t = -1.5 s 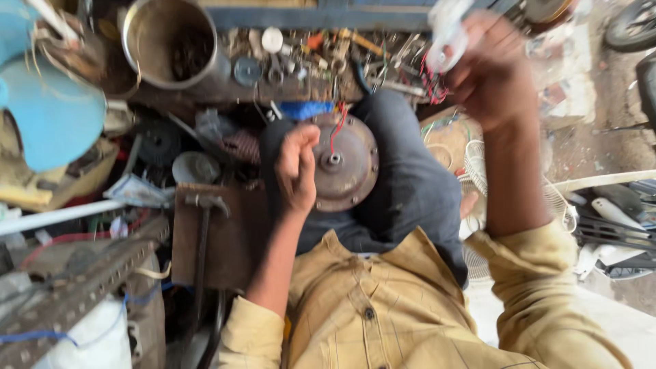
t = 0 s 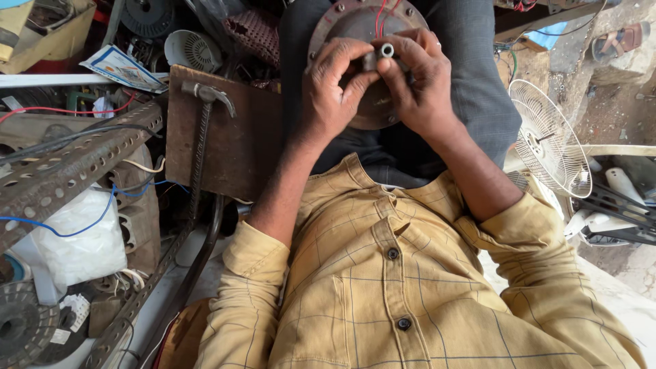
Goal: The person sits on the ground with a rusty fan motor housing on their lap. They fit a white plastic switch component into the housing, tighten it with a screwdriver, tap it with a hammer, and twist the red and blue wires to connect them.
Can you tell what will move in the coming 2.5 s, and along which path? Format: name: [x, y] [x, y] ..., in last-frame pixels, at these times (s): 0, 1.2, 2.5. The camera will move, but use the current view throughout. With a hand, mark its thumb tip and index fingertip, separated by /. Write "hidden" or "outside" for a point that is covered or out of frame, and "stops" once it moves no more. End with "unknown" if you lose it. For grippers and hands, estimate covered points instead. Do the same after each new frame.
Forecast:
rusty round fan motor housing: [369, 64] [359, 177] [362, 170]
white plastic switch component: [373, 60] hidden [370, 130]
left hand: [379, 72]/[368, 43] [366, 198]/[361, 164] [357, 136]/[360, 117]
right hand: [377, 61]/[378, 43] [360, 125]/[359, 127] [366, 141]/[369, 120]

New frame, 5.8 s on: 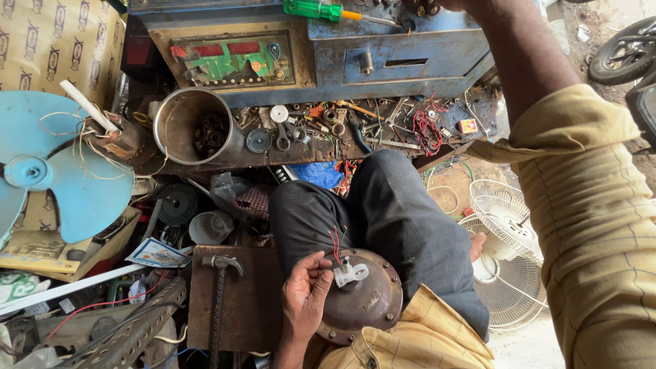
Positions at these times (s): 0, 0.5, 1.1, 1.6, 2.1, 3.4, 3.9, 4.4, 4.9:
left hand: [329, 273]/[322, 253] [328, 270]/[321, 251] [330, 281]/[323, 271] [363, 294]/[356, 287] [343, 290]/[339, 283] [352, 286]/[343, 268] [353, 280]/[343, 265] [355, 276]/[342, 262] [351, 269]/[345, 253]

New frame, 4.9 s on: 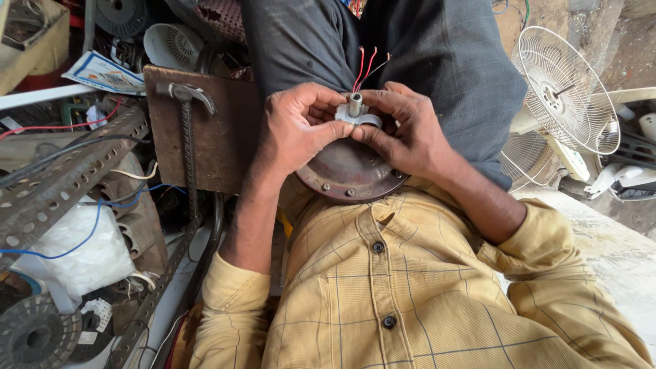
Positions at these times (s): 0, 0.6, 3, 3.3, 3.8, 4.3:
rusty round fan motor housing: [352, 154] [338, 155] [342, 128] [342, 140] [328, 138] [316, 142]
green and yellow screwdriver: hidden hidden outside [224, 88] [280, 170] [309, 162]
left hand: [350, 122]/[346, 101] [297, 136]/[285, 118] outside [215, 103]/[201, 77] [275, 187]/[264, 162] [301, 182]/[293, 162]
right hand: [353, 136]/[355, 99] [354, 125]/[359, 101] [346, 134]/[354, 112] [346, 125]/[357, 106] [352, 129]/[361, 104] [358, 123]/[368, 100]

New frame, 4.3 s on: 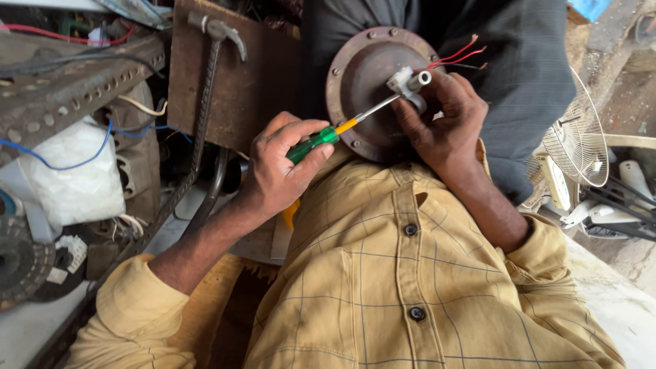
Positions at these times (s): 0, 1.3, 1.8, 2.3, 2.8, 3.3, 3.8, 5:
green and yellow screwdriver: [340, 129] [348, 130] [348, 131] [351, 120] [352, 116] [354, 120] [352, 124] [346, 128]
left hand: [328, 148]/[324, 125] [338, 145]/[336, 116] [338, 148]/[338, 119] [338, 139]/[341, 115] [337, 137]/[338, 118] [343, 140]/[343, 120] [349, 136]/[345, 123] [344, 129]/[352, 118]

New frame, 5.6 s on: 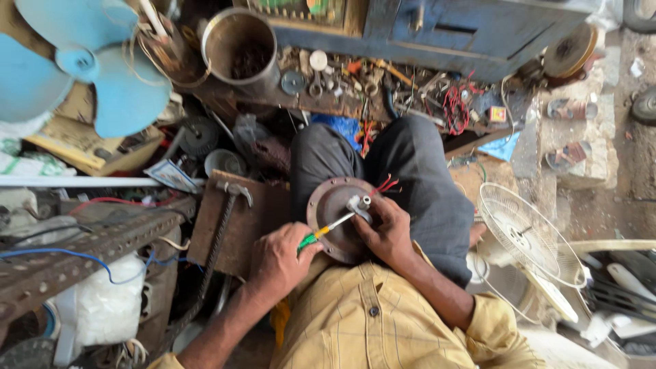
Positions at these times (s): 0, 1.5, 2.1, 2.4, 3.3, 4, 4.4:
white plastic switch component: [359, 207] [359, 209] [360, 211] [355, 212] [392, 119] [409, 69] [414, 84]
green and yellow screwdriver: [320, 233] [318, 235] [342, 208] [340, 205] [380, 118] [391, 76] [401, 81]
left hand: [321, 246]/[307, 239] [318, 249]/[304, 236] [351, 216]/[343, 202] [350, 217]/[348, 198] [390, 121]/[384, 107] [404, 77]/[400, 69] [412, 85]/[407, 76]
right hand: [356, 217]/[363, 200] [357, 219]/[364, 202] [357, 224]/[370, 210] [356, 228]/[365, 221] [388, 131]/[394, 119] [400, 89]/[413, 73] [407, 100]/[418, 89]

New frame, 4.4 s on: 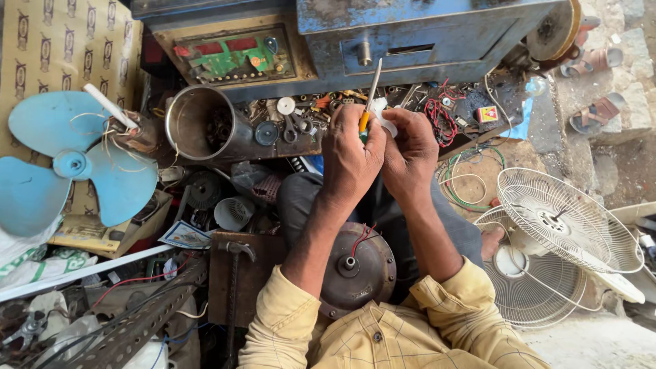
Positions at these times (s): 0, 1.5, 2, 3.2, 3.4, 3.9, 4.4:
white plastic switch component: [381, 115] [385, 125] [384, 115] [322, 186] [316, 182] [310, 181] [317, 177]
green and yellow screwdriver: [365, 119] [375, 132] [350, 81] [304, 192] [299, 189] [293, 184] [298, 184]
left hand: [377, 119]/[369, 113] [381, 134]/[371, 122] [361, 82]/[358, 75] [313, 188]/[315, 178] [307, 191]/[311, 180] [301, 187]/[305, 178] [309, 184]/[311, 174]
right hand: [381, 129]/[389, 116] [383, 132]/[387, 117] [385, 130]/[392, 114] [393, 117]/[397, 98] outside unknown

